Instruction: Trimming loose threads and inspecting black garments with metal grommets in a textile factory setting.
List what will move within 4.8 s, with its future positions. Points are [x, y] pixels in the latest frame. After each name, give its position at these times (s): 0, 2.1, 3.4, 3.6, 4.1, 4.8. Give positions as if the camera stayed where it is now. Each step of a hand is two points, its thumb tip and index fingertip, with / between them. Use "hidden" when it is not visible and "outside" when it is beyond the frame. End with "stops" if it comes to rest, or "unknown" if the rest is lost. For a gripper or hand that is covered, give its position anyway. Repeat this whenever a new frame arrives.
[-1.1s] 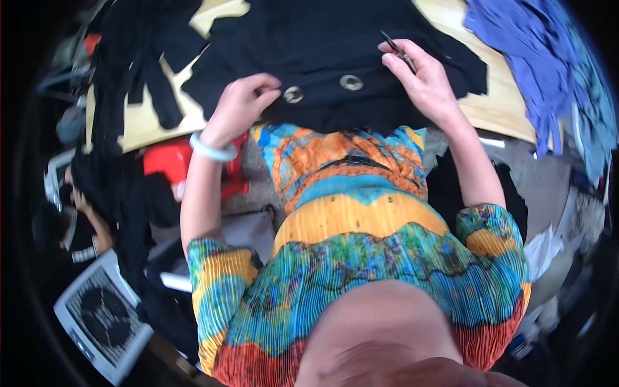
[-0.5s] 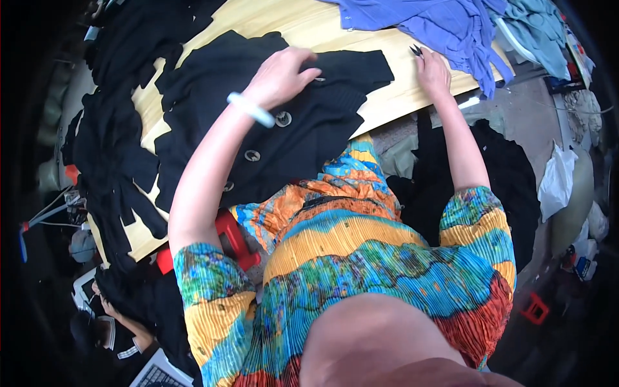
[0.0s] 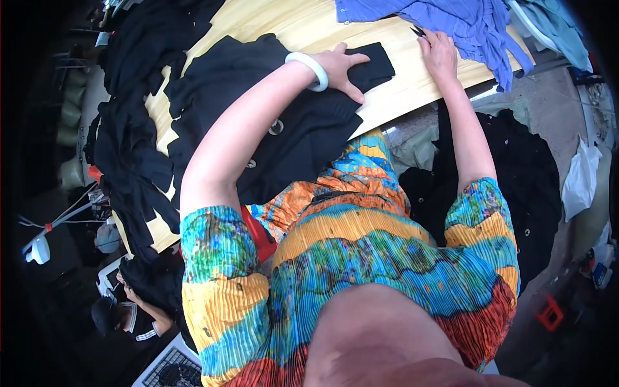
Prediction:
black cardigan with large buttons: [276, 121] [122, 178] [245, 141] [242, 133] [233, 144] [249, 164]
small metal thread snips: [419, 33] [416, 56] stops
left hand: [359, 103]/[367, 58] [73, 258]/[71, 251] [219, 160]/[212, 166] [216, 157]/[210, 167] [200, 158]/[200, 161] [204, 156]/[204, 160]

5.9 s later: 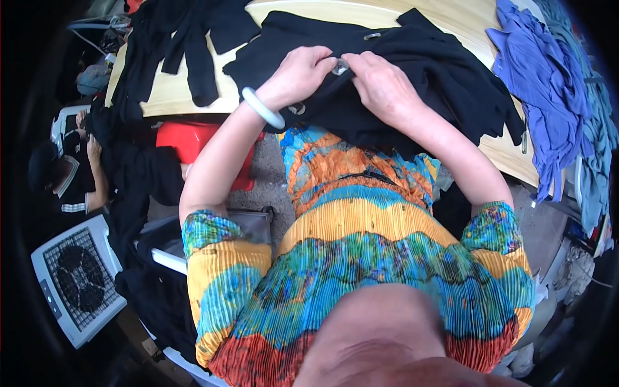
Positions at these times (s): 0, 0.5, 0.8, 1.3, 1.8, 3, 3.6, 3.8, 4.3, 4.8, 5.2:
black cardigan with large buttons: [377, 77] [385, 78] [382, 84] [370, 95] [372, 99] [371, 83] [377, 87] [363, 89] [370, 87] [376, 91] [371, 95]
left hand: [337, 63]/[329, 61] [339, 75]/[335, 56] [334, 69]/[333, 59] [329, 69]/[331, 60] [333, 88]/[337, 58] [288, 115]/[284, 84] [278, 91]/[281, 64] [287, 100]/[280, 76] [276, 92]/[273, 91] [378, 47]/[367, 47] [380, 65]/[367, 62]
right hand: [359, 74]/[353, 63] [355, 74]/[356, 67] [355, 71]/[352, 60] [360, 70]/[352, 62] [355, 85]/[356, 81] [437, 47]/[419, 34] [507, 83]/[501, 67] [485, 88]/[484, 68] [486, 90]/[487, 81] [393, 83]/[396, 71] [394, 80]/[390, 72]

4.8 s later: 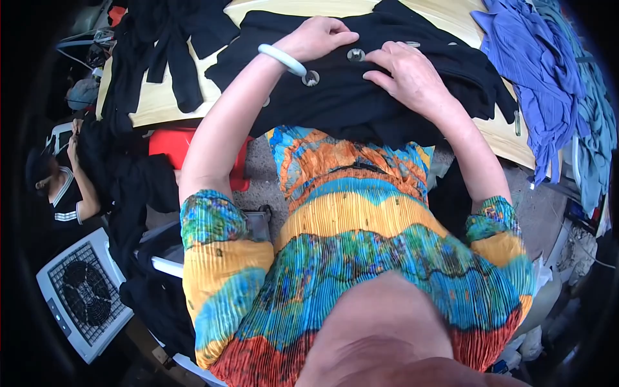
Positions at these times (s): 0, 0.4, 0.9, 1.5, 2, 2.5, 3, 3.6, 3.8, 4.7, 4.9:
black cardigan with large buttons: [358, 82] [353, 86] [359, 85] [361, 88] [359, 88] [364, 83] [374, 81] [380, 85] [378, 87] [382, 91] [382, 95]
left hand: [357, 38]/[346, 38] [360, 55]/[347, 54] [360, 49]/[356, 47] [357, 62]/[363, 44] [356, 58]/[366, 46] [367, 68]/[363, 57] [414, 45]/[403, 39] [418, 53]/[407, 44] [416, 54]/[409, 39] [415, 71]/[418, 47] [413, 66]/[416, 50]
right hand: [374, 73]/[376, 60] [375, 69]/[371, 62] [376, 65]/[376, 52] [377, 64]/[379, 60] [376, 65]/[373, 57] [452, 55]/[443, 37] [478, 67]/[476, 55] [429, 77]/[429, 69] [430, 73]/[428, 62] [423, 72]/[430, 68] [423, 71]/[430, 69]

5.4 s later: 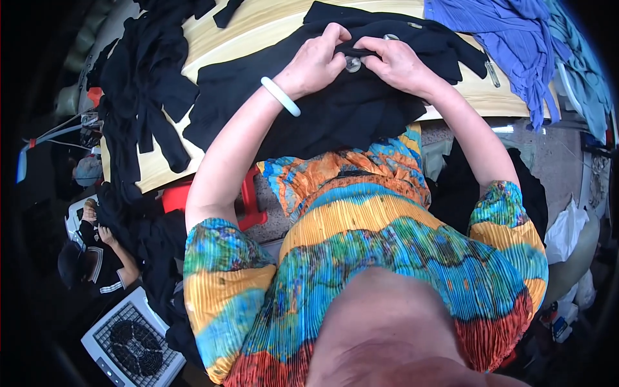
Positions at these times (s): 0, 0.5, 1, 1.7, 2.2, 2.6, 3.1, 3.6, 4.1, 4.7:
black cardigan with large buttons: [324, 102] [329, 96] [336, 93] [339, 96] [342, 95] [341, 90] [346, 91] [355, 89] [354, 91] [354, 86]
left hand: [341, 54]/[345, 36] [370, 43]/[363, 30] [398, 41]/[388, 30] [396, 51]/[400, 32] [392, 43]/[400, 31] [392, 50]/[404, 34] [423, 31]/[402, 25] [425, 32]/[416, 30] [428, 42]/[428, 28] [433, 37]/[440, 25]
right hand: [368, 58]/[361, 50] [411, 64]/[412, 55] [407, 55]/[404, 45] [407, 54]/[407, 44] [409, 53]/[407, 42] [409, 57]/[409, 56] [439, 57]/[434, 46] [436, 47]/[437, 36] [437, 47]/[437, 42] [443, 48]/[439, 39]

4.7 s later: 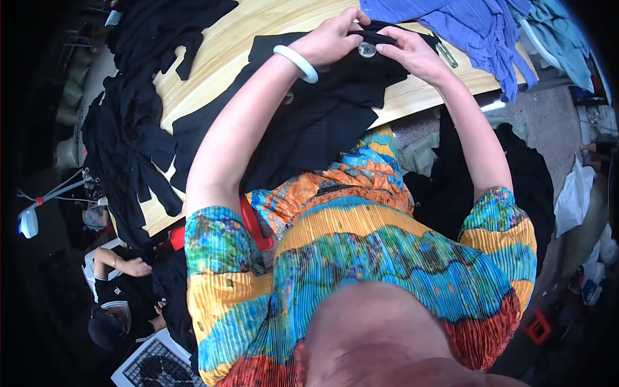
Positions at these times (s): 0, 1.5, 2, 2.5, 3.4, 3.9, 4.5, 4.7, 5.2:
black cardigan with large buttons: [300, 111] [295, 96] [456, 195] [504, 238] hidden hidden hidden hidden hidden
black cardigan with large buttons: hidden hidden [265, 117] [265, 117] [265, 117] [267, 105] [282, 95] [269, 100] [281, 96]
left hand: [362, 39]/[368, 24] [178, 214]/[167, 202] [237, 128]/[244, 113] [330, 146]/[332, 136] [198, 180]/[188, 180] [209, 164]/[200, 157] [228, 169]/[208, 166] [225, 167]/[214, 158] [201, 155]/[213, 159]
right hand: [377, 46]/[372, 38] [211, 201]/[193, 180] unknown

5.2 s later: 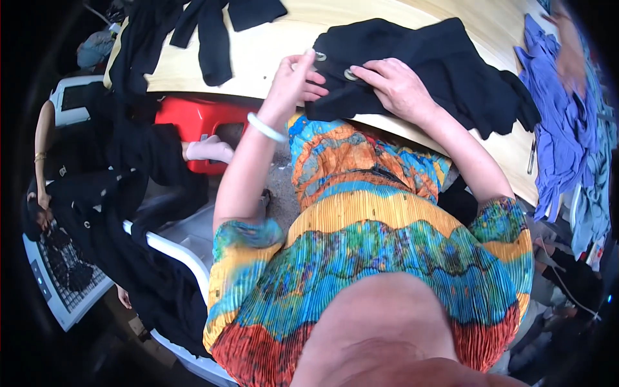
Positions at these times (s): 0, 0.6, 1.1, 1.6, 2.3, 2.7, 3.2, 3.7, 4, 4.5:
black cardigan with large buttons: [426, 77] [412, 80] [418, 69] [411, 71] [423, 66] [430, 76] [430, 75] [434, 73] [428, 74] [427, 82]
left hand: [314, 53]/[307, 64] [312, 32]/[298, 31] [326, 45]/[314, 44] [336, 44]/[333, 57] [346, 47]/[348, 57] [347, 67]/[341, 56] [344, 70]/[339, 54] [337, 77]/[335, 61] [335, 72]/[334, 50] [305, 53]/[313, 46]
right hand: [375, 81]/[356, 70] [437, 27]/[428, 18] [324, 98]/[307, 72] [359, 69]/[343, 64] [356, 62]/[361, 53] [353, 57]/[354, 48] [346, 57]/[349, 52] [343, 58]/[349, 57] [345, 51]/[343, 50] [337, 65]/[342, 54]

